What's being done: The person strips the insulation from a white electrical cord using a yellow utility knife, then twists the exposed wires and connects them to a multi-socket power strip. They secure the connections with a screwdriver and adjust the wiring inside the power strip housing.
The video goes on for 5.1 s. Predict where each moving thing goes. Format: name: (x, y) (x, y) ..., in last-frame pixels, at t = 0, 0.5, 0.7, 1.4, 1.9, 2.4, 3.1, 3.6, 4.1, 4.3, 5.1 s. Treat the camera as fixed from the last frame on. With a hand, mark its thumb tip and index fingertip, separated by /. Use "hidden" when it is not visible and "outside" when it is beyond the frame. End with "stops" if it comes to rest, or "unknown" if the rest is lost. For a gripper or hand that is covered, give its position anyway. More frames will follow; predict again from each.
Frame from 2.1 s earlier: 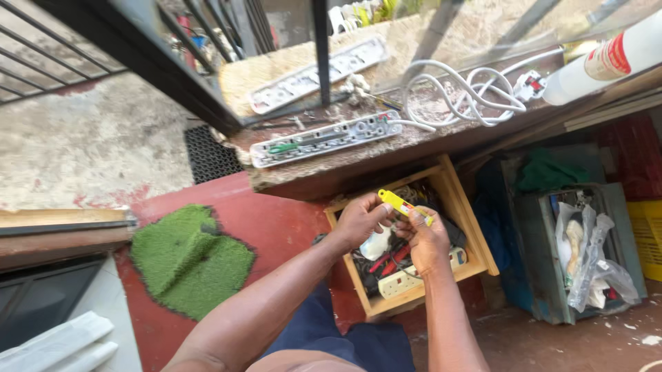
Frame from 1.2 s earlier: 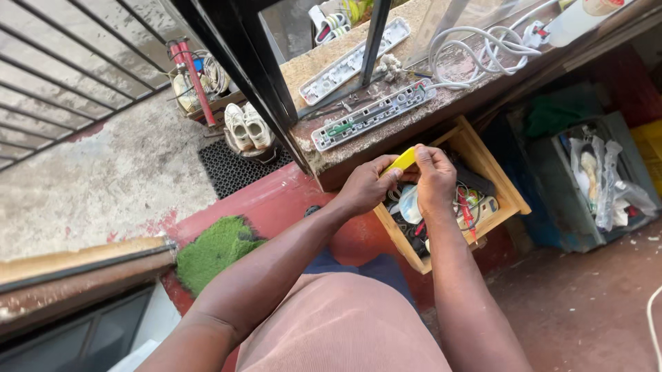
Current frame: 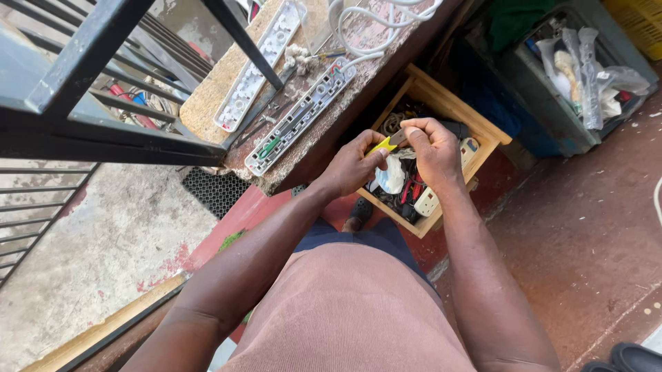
yellow utility knife handle: (381, 148) (381, 145) (384, 146) (389, 146) (385, 141) (382, 152) (405, 156) (411, 154) (412, 153) (412, 154) (397, 141)
metal knife blade: (397, 137) (401, 134) (410, 131) (439, 121) (431, 164) (391, 177) hidden hidden hidden hidden hidden
left hand: (386, 150)/(386, 148) (391, 148)/(390, 145) (392, 148)/(392, 145) (394, 148)/(396, 145) (385, 145)/(390, 139) (403, 163)/(395, 160) (399, 174)/(395, 165) (399, 178)/(400, 130) (401, 178)/(402, 132) (399, 178)/(403, 132) (392, 164)/(396, 117)
right hand: (409, 128)/(403, 125) (410, 130)/(409, 122) (419, 128)/(419, 106) (473, 102)/(472, 100) (429, 137)/(423, 125) (406, 148)/(406, 139) (423, 145)/(432, 129) (418, 146)/(426, 130) (421, 148)/(427, 132) (421, 149)/(428, 134) (418, 142)/(434, 123)

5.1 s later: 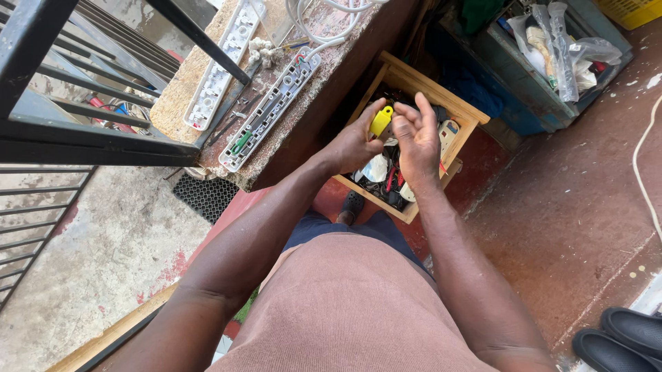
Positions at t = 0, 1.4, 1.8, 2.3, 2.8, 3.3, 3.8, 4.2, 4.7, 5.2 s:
yellow utility knife handle: (381, 121) (395, 120) (393, 124) (389, 130) (384, 137) (384, 137) (384, 137) (384, 137) hidden hidden
metal knife blade: hidden (430, 142) (407, 106) (375, 47) (342, 35) (345, 21) (345, 26) (344, 27) stops
white electrical cord with plug: (329, 17) (329, 17) (329, 17) outside outside outside outside outside outside outside
left hand: (379, 145)/(380, 97) (389, 123)/(389, 111) (360, 62)/(360, 50) (345, 41)/(349, 26) (336, 27)/(343, 25) (339, 27)/(347, 20) (336, 22)/(346, 23) (337, 25)/(348, 24) (339, 29)/(346, 26) (339, 32)/(340, 31)
right hand: (402, 120)/(417, 99) (435, 123)/(427, 122) (408, 89)/(399, 87) (380, 53)/(368, 53) (346, 47)/(345, 37) (353, 29)/(350, 31) (349, 36)/(350, 32) (349, 36)/(346, 34) stops

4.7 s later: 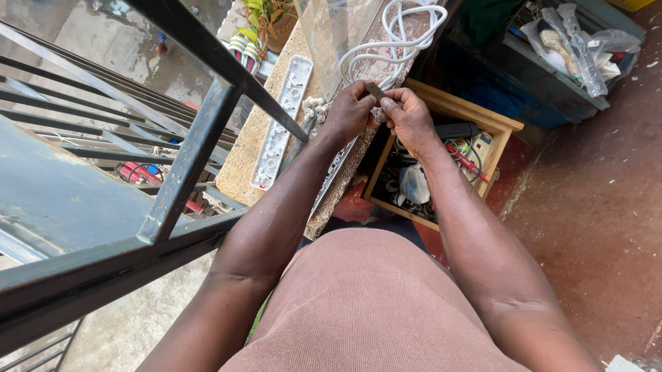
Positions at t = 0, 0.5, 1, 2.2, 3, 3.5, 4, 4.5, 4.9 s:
white electrical cord with plug: (397, 43) (401, 47) (402, 50) (409, 52) stops

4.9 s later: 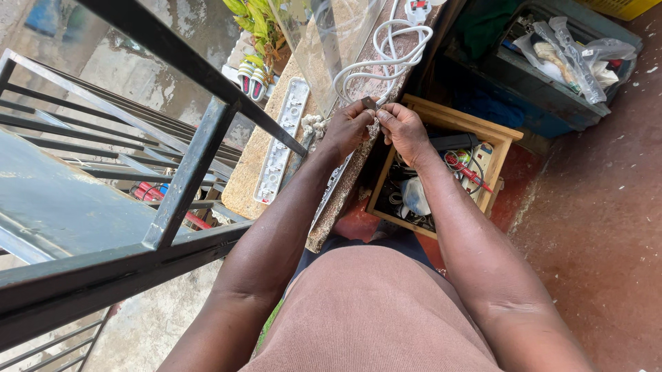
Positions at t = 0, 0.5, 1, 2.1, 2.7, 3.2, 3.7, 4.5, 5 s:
metal knife blade: (370, 104) (371, 103) (376, 100) (368, 106) (369, 105) (370, 102) (371, 99) (436, 65) (366, 101)
right hand: (379, 112)/(376, 115) (380, 110)/(376, 112) (386, 107)/(380, 109) (378, 113)/(375, 116) (378, 111)/(373, 113) (379, 111)/(375, 112) (382, 107)/(376, 109) (436, 80)/(432, 82) (376, 108)/(372, 110)

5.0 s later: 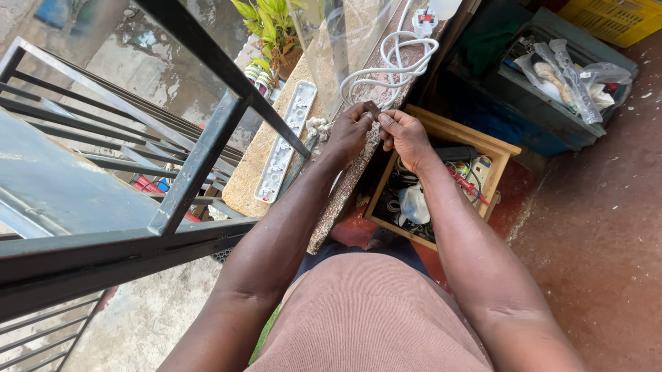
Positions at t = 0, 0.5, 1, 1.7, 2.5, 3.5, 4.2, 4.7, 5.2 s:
metal knife blade: (373, 110) (375, 105) (383, 103) (395, 100) (407, 110) (402, 116) (398, 108) stops
right hand: (383, 117)/(378, 119) (385, 110)/(381, 114) (403, 102)/(398, 104) (390, 114)/(390, 111) (402, 106)/(391, 103) (399, 119)/(405, 100) (399, 115)/(397, 95) stops

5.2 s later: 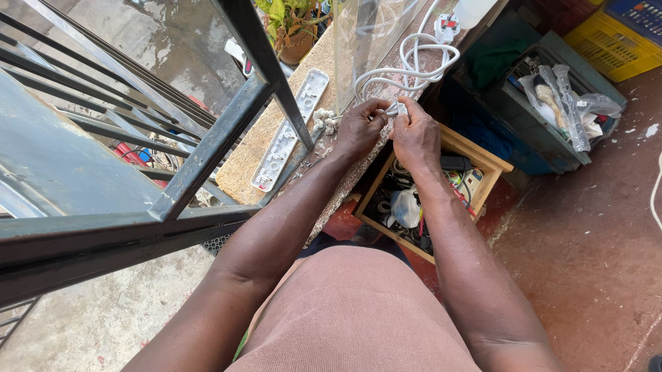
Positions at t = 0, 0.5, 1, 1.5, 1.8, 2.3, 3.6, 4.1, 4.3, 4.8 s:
metal knife blade: (400, 111) (398, 111) (394, 111) (394, 112) (395, 112) (397, 113) (401, 131) (397, 132) (397, 131) (400, 123)
left hand: (386, 117)/(391, 107) (387, 117)/(392, 107) (385, 119)/(390, 107) (386, 117)/(390, 108) (386, 116)/(389, 107) (381, 115)/(383, 110) (376, 127)/(374, 126) stops
right hand: (402, 115)/(399, 98) (399, 116)/(399, 97) (396, 118)/(399, 97) (394, 120)/(397, 99) (394, 120)/(398, 99) (396, 122)/(406, 96) (379, 131)/(377, 128) (376, 131)/(378, 129) (377, 129)/(378, 126) (383, 123)/(380, 128)

